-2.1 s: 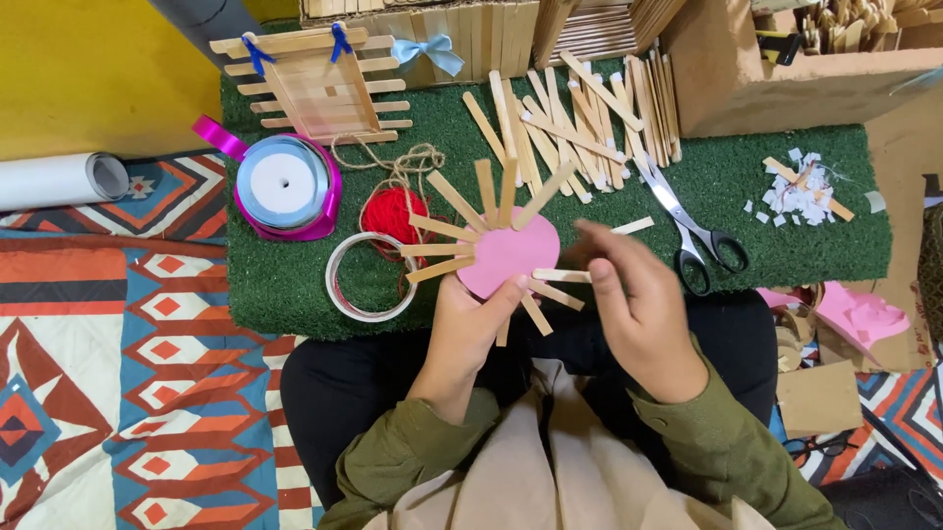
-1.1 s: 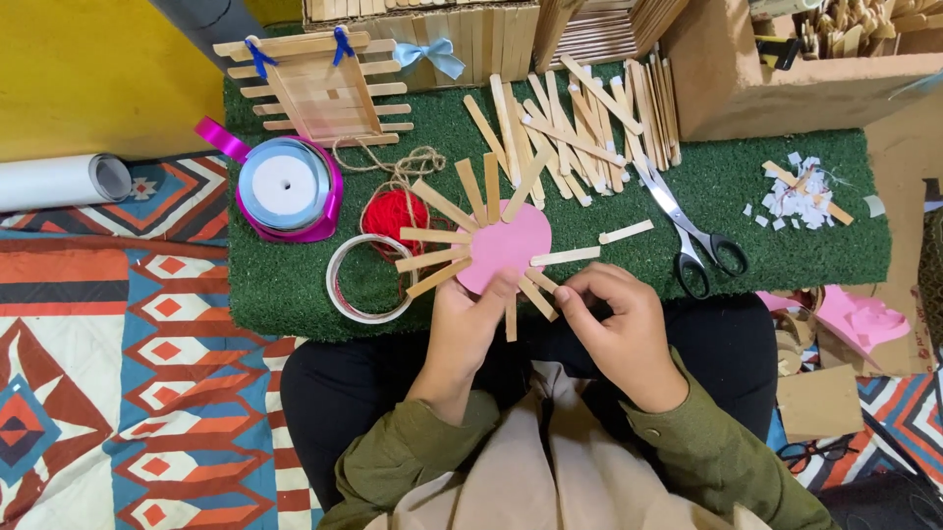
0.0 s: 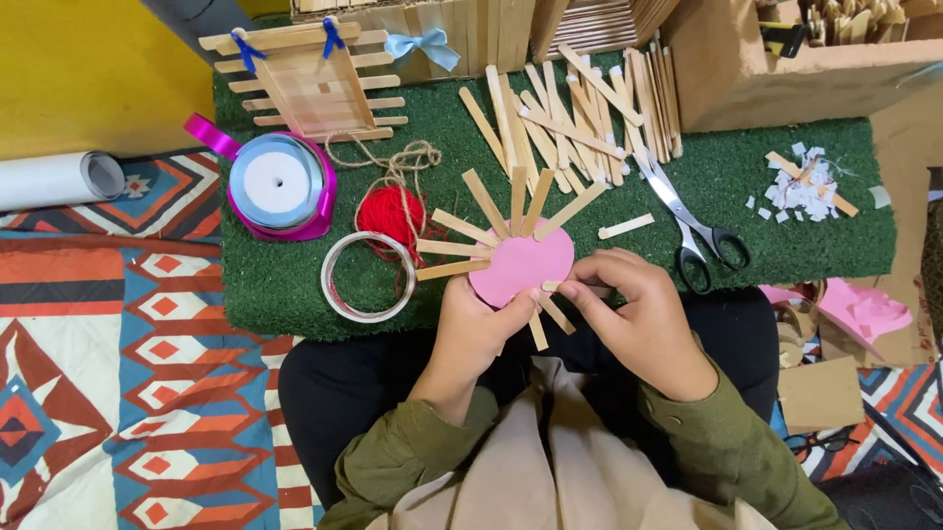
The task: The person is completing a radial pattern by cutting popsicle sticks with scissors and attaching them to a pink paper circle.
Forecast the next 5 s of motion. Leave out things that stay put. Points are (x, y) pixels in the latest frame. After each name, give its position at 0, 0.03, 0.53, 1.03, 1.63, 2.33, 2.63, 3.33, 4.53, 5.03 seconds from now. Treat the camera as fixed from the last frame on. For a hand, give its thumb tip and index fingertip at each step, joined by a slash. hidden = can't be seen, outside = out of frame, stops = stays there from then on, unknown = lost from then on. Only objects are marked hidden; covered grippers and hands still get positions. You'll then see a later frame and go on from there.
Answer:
pink paper circle with radial sticks: (522, 264) (522, 263) (527, 262) (553, 258) (558, 260) (548, 265) (545, 263) (541, 254) (547, 264) (456, 222)
left hand: (536, 302)/(517, 261) (535, 303)/(516, 262) (543, 298)/(528, 263) (533, 284)/(537, 277) (543, 297)/(536, 291) (540, 293)/(536, 297) (537, 287)/(533, 292) (514, 271)/(527, 289) (527, 283)/(531, 295) (461, 251)/(454, 245)
right hand: (564, 282)/(569, 293) (564, 282)/(568, 293) (583, 267)/(568, 278) (571, 287)/(573, 283) (567, 296)/(567, 284) (565, 301)/(564, 289) (570, 284)/(570, 292) (585, 261)/(566, 271) (554, 297)/(560, 303) (637, 237)/(627, 218)

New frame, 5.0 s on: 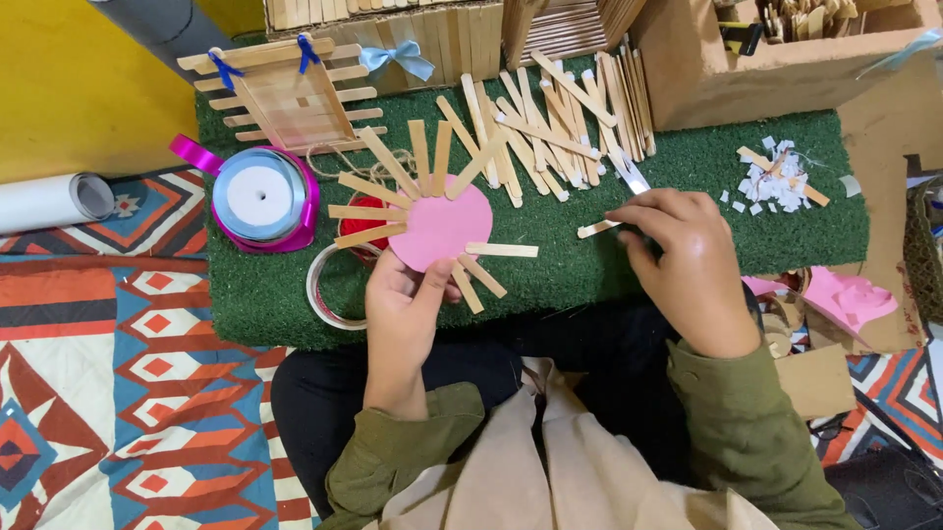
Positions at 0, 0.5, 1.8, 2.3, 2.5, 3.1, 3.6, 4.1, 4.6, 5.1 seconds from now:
pink paper circle with radial sticks: (441, 228) (501, 242) (508, 246) (508, 246) (508, 246) (508, 246) (508, 246) (541, 250) (506, 230) (494, 231)
short cut popsicle stick: (600, 227) (610, 243) (533, 290) (542, 293) (522, 297) (518, 292) (593, 262) (591, 246) (577, 293) (541, 303)
left hand: (446, 256)/(440, 250) (502, 270)/(462, 243) (543, 295)/(547, 287) (545, 299)/(558, 296) (524, 295)/(533, 287) (528, 303)/(487, 239) (476, 267)/(457, 264) (521, 290)/(489, 259) (520, 282)/(492, 248) (513, 286)/(475, 251)
right hand: (619, 236)/(608, 218) (616, 257)/(611, 248) (546, 293)/(545, 284) (555, 284)/(555, 287) (710, 212)/(705, 201) (707, 238)/(700, 216) (585, 276)/(590, 271) (585, 251)/(590, 253) (584, 284)/(584, 284) (542, 315)/(541, 313)

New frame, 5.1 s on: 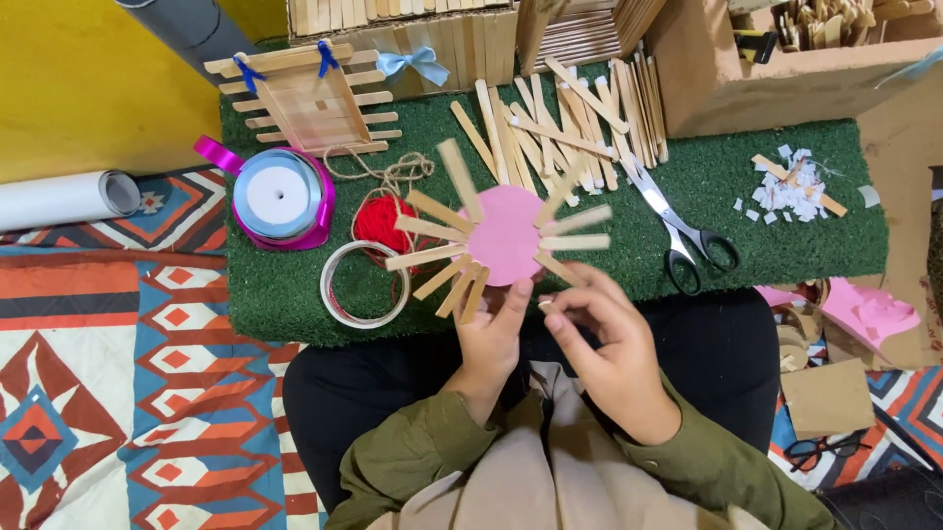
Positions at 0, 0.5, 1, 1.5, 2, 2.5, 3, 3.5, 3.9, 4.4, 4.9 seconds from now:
pink paper circle with radial sticks: (505, 234) (540, 236) (528, 234) (530, 237) (531, 243) (538, 246) (512, 230) (512, 227) (519, 228) (519, 235) (521, 237)
short cut popsicle stick: (550, 305) (609, 268) (577, 274) (579, 270) (582, 275) (581, 273) (575, 271) (586, 279) (580, 272) (577, 259) (568, 262)
left hand: (524, 289)/(487, 254) (519, 282)/(511, 256) (514, 275)/(510, 265) (520, 279)/(513, 275) (520, 282)/(512, 281) (533, 286)/(524, 291) (502, 270)/(500, 272) (501, 269)/(495, 250) (504, 272)/(498, 251) (517, 277)/(510, 276) (513, 277)/(509, 282)
right hand: (551, 317)/(550, 315) (609, 270)/(613, 269) (578, 283)/(578, 282) (581, 277)/(581, 272) (576, 276)/(576, 261) (577, 276)/(570, 272) (583, 280)/(563, 271) (603, 280)/(596, 260) (592, 274)/(565, 272) (578, 266)/(567, 264) (571, 266)/(562, 252)

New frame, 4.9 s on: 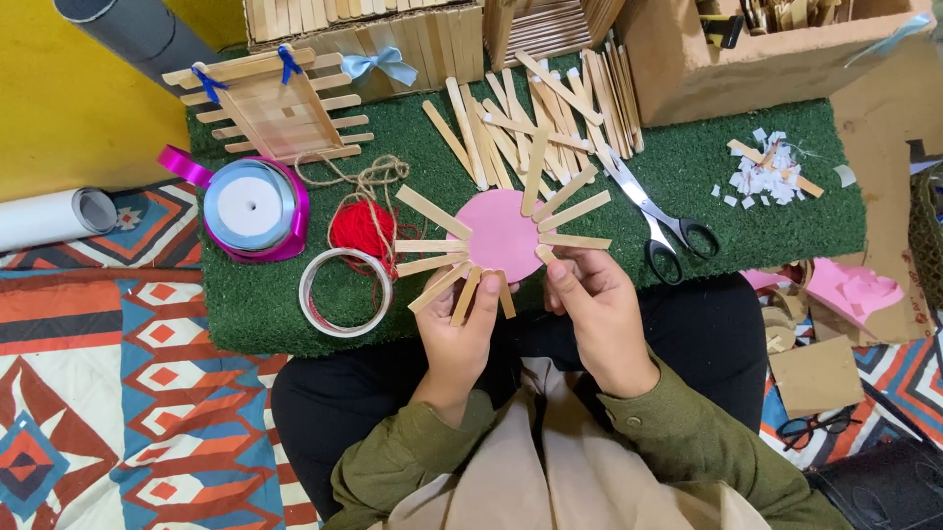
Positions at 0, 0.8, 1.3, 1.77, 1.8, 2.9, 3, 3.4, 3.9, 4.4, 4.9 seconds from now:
pink paper circle with radial sticks: (501, 236) (510, 240) (529, 243) (527, 240) (526, 240) (569, 295) (569, 296) (576, 255) (541, 260) (546, 255) (545, 248)
short cut popsicle stick: (550, 259) (554, 262) hidden hidden hidden hidden hidden (525, 304) (476, 284) (484, 286) (480, 270)
left hand: (495, 276)/(491, 282) (510, 280)/(502, 291) (518, 285)/(509, 282) (523, 278)/(504, 256) (524, 277)/(503, 255) (526, 320)/(525, 291) (527, 323)/(525, 279) (503, 290)/(483, 236) (513, 281)/(501, 274) (517, 278)/(514, 260) (502, 272)/(490, 248)
right hand: (553, 262)/(544, 248) (550, 260)/(544, 256) (560, 257)/(557, 259) (553, 261)/(553, 264) (552, 262)/(552, 263) (614, 284)/(601, 240) (608, 283)/(597, 254) (615, 256)/(616, 240) (572, 263)/(580, 253) (581, 257)/(589, 250) (581, 255)/(591, 248)

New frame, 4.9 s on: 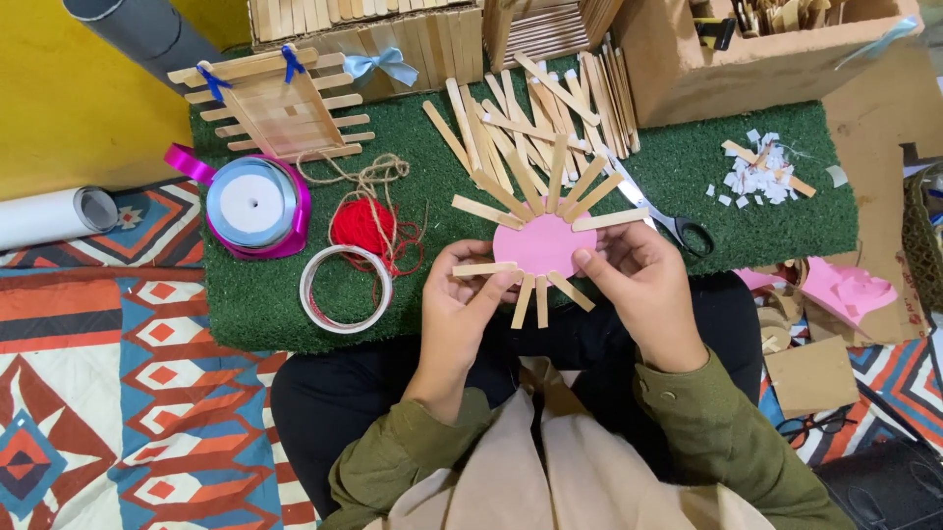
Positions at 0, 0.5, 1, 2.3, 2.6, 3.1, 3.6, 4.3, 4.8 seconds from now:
pink paper circle with radial sticks: (544, 246) (521, 260) (491, 251) (473, 253) stops
short cut popsicle stick: (479, 268) (487, 290) hidden hidden hidden (422, 277) stops
long popsicle stick with white taped tip: (535, 132) (535, 132) (535, 132) (533, 139) (548, 151) (505, 289) (583, 265) (529, 305) (529, 306)
left hand: (500, 270)/(488, 246) (476, 273)/(469, 252) (452, 264)/(432, 248) (482, 288)/(434, 248) (481, 286)/(437, 247) (519, 296)/(517, 287) (583, 368)/(582, 336) (523, 308)/(533, 296) (524, 303)/(532, 302)
right hand: (580, 253)/(589, 246) (561, 259)/(561, 241) (547, 260)/(532, 233) (583, 176)/(577, 156) (594, 177)/(587, 170) (566, 309)/(557, 294) (625, 322)/(623, 294) (569, 337)/(566, 323) (569, 340)/(565, 326)

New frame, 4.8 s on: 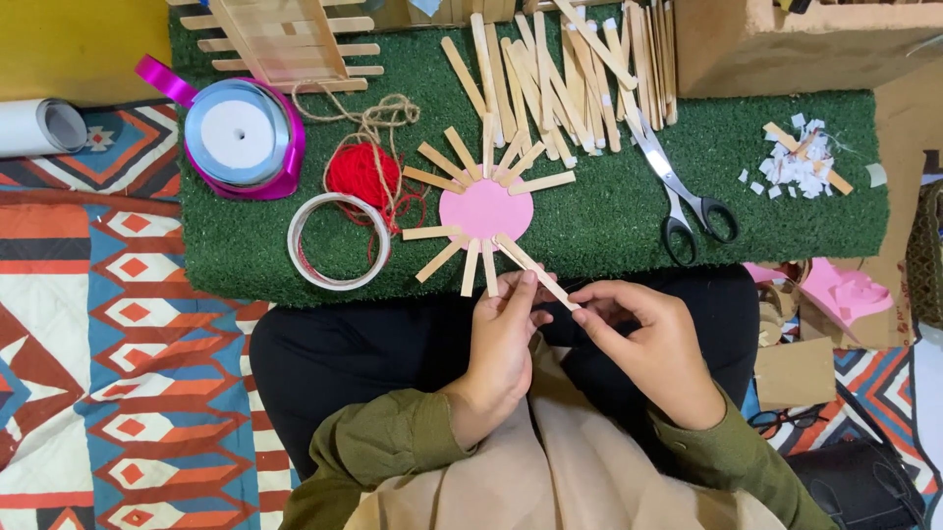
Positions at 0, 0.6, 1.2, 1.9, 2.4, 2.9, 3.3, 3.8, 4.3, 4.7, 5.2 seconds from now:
long popsicle stick with white taped tip: (539, 275) (580, 337) (604, 323) (634, 306) (535, 239) (526, 225) (546, 227) (563, 242) (564, 238) (561, 238) (552, 228)
black-handled scissors: (675, 185) (675, 185) (675, 185) (675, 185) (674, 191) (697, 228) (655, 312) (572, 288) stops
left hand: (531, 272)/(539, 271) (530, 275)/(539, 270) (528, 279)/(537, 273) (619, 349)/(614, 326) (530, 298)/(527, 277) (511, 279)/(510, 265) (516, 274)/(513, 277) (528, 282)/(531, 273) (530, 277)/(534, 266) stops
right hand: (578, 315)/(576, 300) (629, 289)/(620, 263) (550, 368)/(541, 370) (614, 328)/(624, 322) (705, 239)/(711, 203) (731, 274)/(727, 230) (629, 370)/(636, 280) (574, 363)/(581, 299) (575, 357)/(587, 303) (571, 345)/(590, 301) (573, 347)/(595, 309)

